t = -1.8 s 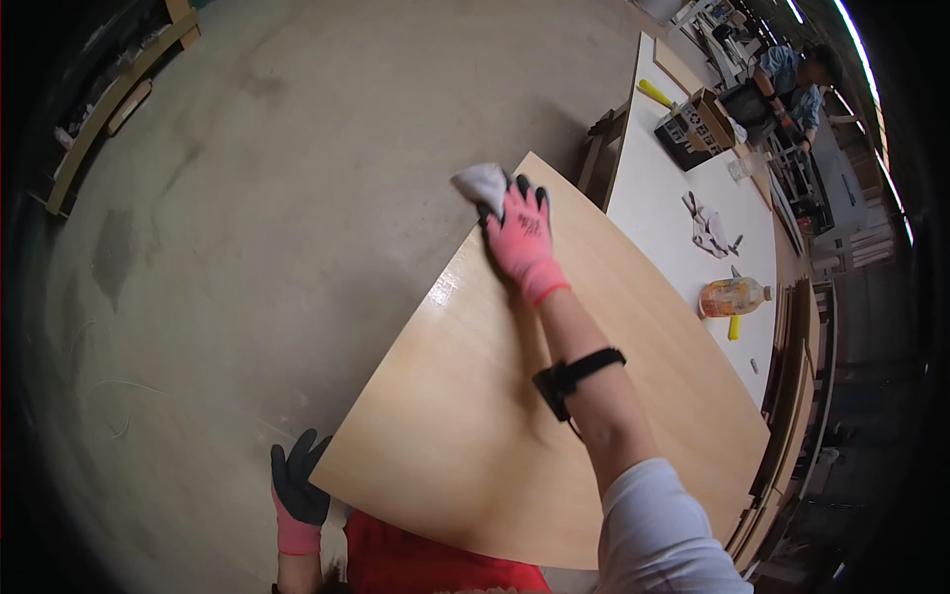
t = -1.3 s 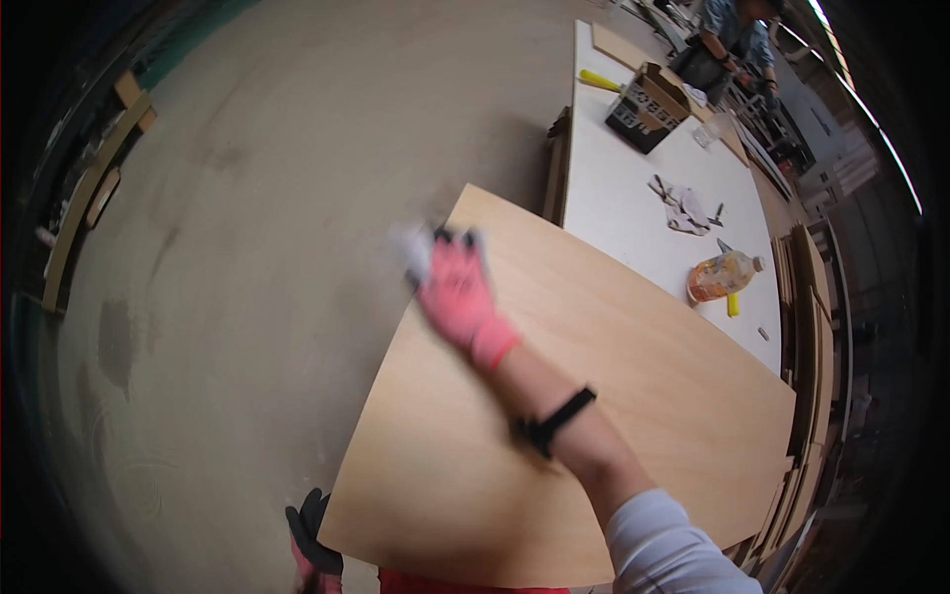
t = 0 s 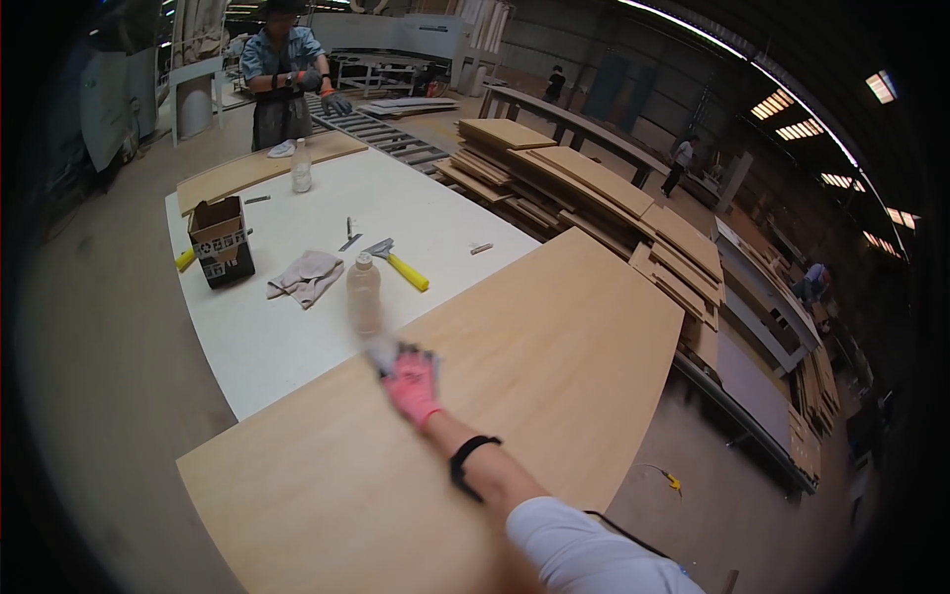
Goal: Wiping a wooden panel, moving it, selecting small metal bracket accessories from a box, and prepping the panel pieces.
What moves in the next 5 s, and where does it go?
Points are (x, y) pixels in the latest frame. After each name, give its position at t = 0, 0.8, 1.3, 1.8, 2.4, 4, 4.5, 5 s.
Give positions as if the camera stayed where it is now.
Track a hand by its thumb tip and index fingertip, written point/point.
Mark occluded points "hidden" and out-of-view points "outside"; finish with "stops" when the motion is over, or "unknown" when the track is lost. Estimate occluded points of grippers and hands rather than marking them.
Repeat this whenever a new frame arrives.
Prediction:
grey wiping cloth: (386, 356) (491, 544) (538, 542) (618, 401) (690, 321) (569, 231) (526, 267) (542, 252)
right hand: (396, 375)/(412, 352) (513, 565)/(505, 548) (567, 538)/(552, 525) (631, 416)/(628, 401) (675, 336)/(678, 334) (575, 245)/(573, 236) (538, 275)/(527, 262) (551, 261)/(546, 247)

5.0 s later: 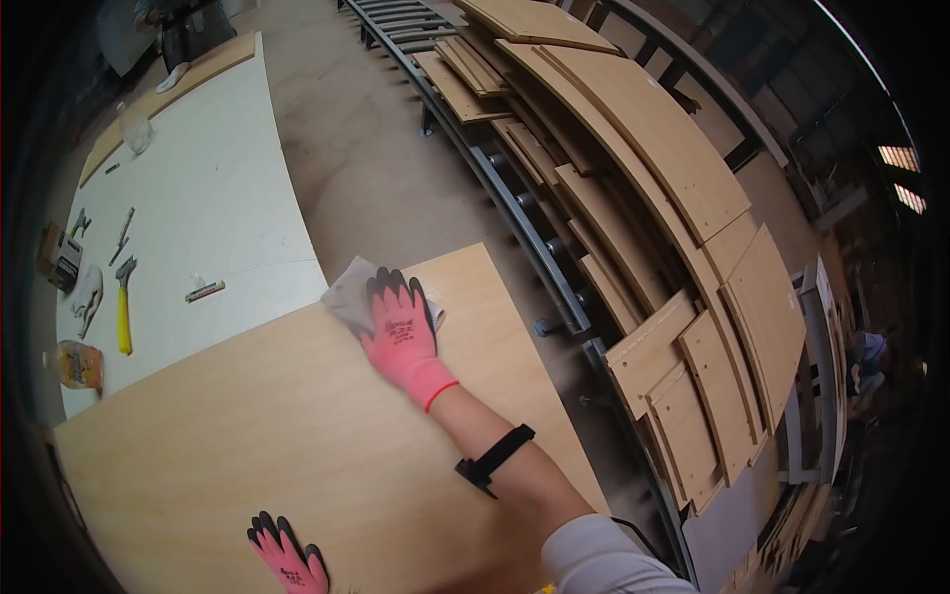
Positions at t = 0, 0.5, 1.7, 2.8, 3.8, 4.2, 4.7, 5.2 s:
grey wiping cloth: (361, 297) (475, 224) (110, 419) (81, 452) (599, 568) (552, 523) (658, 503) (142, 438)
left hand: (312, 548)/(279, 516) (320, 552)/(284, 521) (198, 567)/(182, 546) (174, 556)/(154, 541) (158, 533)/(141, 517) (239, 554)/(216, 528) (277, 566)/(250, 540) (221, 577)/(194, 560)
right hand: (371, 323)/(388, 280) (465, 253)/(488, 233) (129, 440)/(125, 411) (95, 463)/(88, 440) (574, 579)/(577, 569) (541, 548)/(563, 527) (682, 501)/(665, 476) (134, 423)/(157, 415)

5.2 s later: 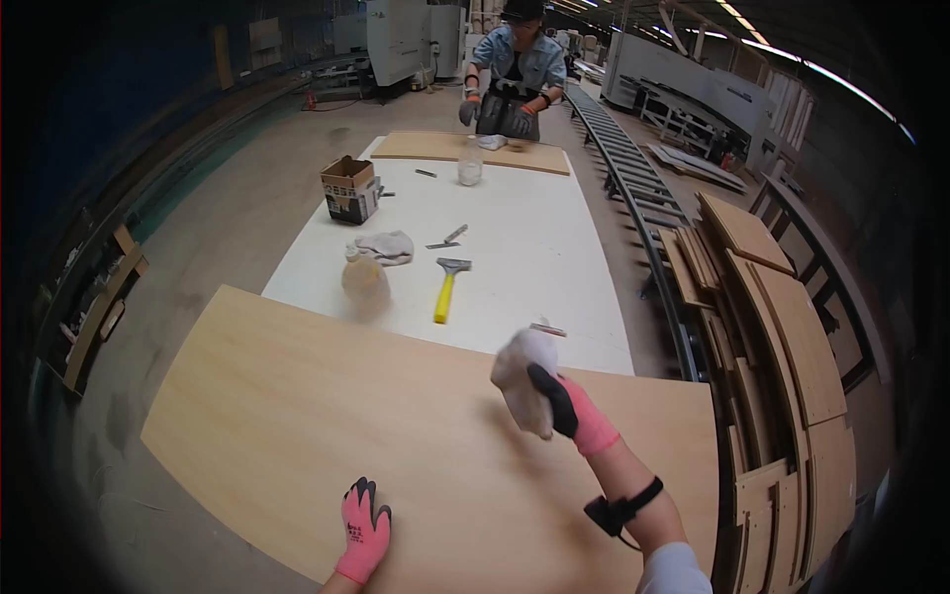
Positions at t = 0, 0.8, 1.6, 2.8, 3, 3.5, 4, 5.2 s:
grey wiping cloth: (524, 377) (345, 266) (362, 265) stops
yellow-handled scraper: (447, 291) (447, 291) (452, 280) (425, 288) stops
wax repair crayon: (456, 233) (456, 233) (456, 233) (426, 326) (400, 335) (408, 334) (407, 339) (416, 341)
thin metal blade: (442, 245) (442, 245) (442, 245) (442, 245) (442, 245) (489, 253) (608, 309) hidden
left hand: (386, 515)/(371, 488) (349, 476)/(337, 449) (406, 334)/(420, 319) (403, 335)/(420, 329) (396, 333)/(415, 331) (403, 334)/(418, 332) (393, 339)/(411, 332) (406, 326)/(417, 328)
right hand: (537, 365)/(520, 373) (352, 298)/(351, 260) (451, 304)/(466, 284) (452, 333)/(445, 322) (450, 315)/(447, 308) (496, 261)/(505, 258) (617, 320)/(642, 319) (562, 513)/(585, 494)

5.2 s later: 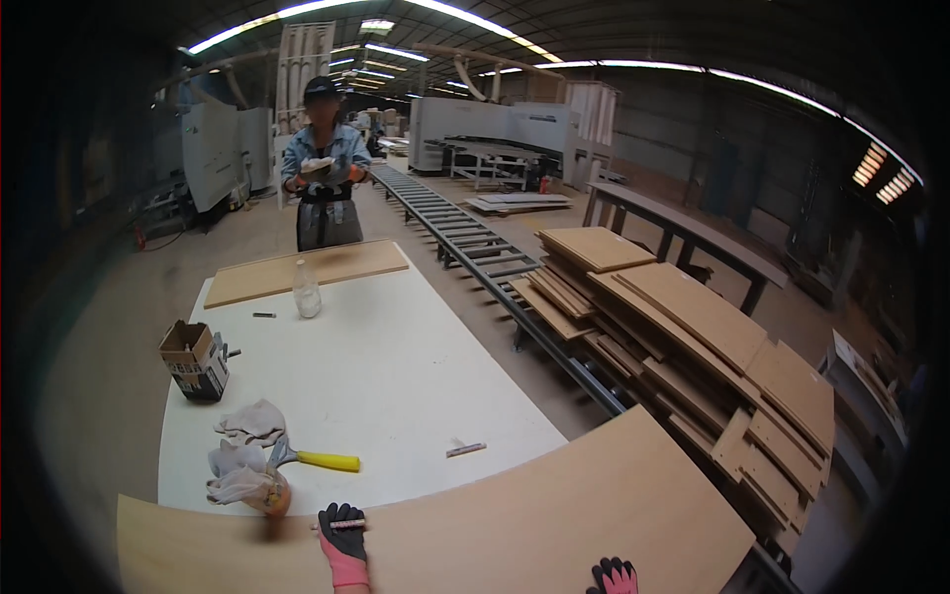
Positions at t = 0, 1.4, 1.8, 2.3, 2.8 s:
large wooden panel: (445, 549) outside (551, 572) (603, 533) (603, 533)
wax repair crayon: (341, 524) outside outside outside outside
right hand: (592, 587)/(600, 563) (717, 531)/(711, 534) (702, 554)/(696, 559) (723, 521)/(713, 521) (723, 521)/(712, 522)

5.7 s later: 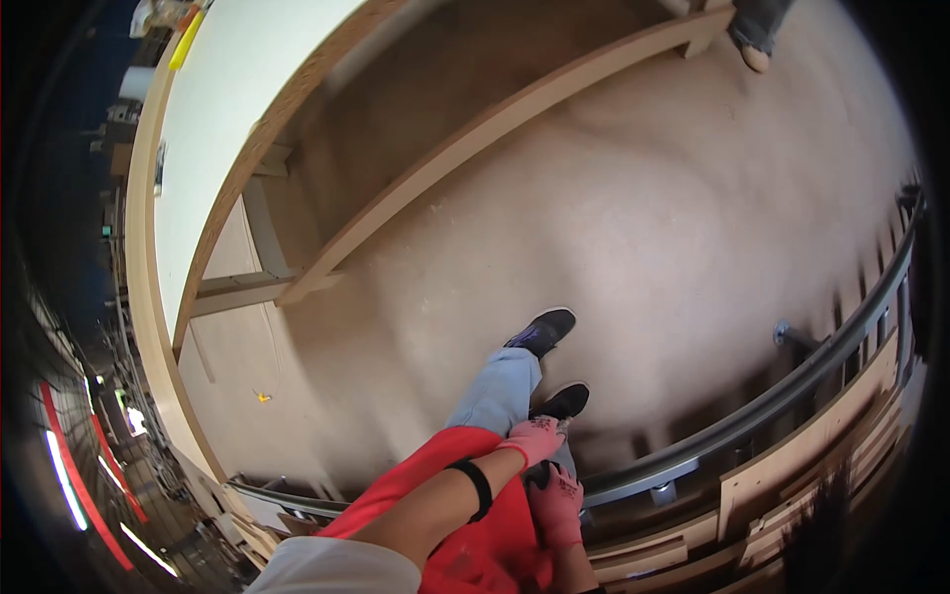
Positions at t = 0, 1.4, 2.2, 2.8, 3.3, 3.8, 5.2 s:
wax repair crayon: hidden (587, 281) (592, 289) (591, 285) (585, 287) (534, 264) outside
thin metal blade: hidden hidden hidden hidden (414, 224) (546, 257) outside
left hand: (565, 432)/(553, 427) (382, 229)/(368, 223) (409, 225)/(402, 228) (408, 224)/(395, 228) (422, 239)/(412, 237) (515, 280)/(521, 257) outside
right hand: (528, 484)/(547, 468) (578, 302)/(580, 288) (579, 304)/(583, 294) (583, 303)/(585, 293) (575, 300)/(577, 294) (547, 300)/(543, 268) outside/(246, 580)

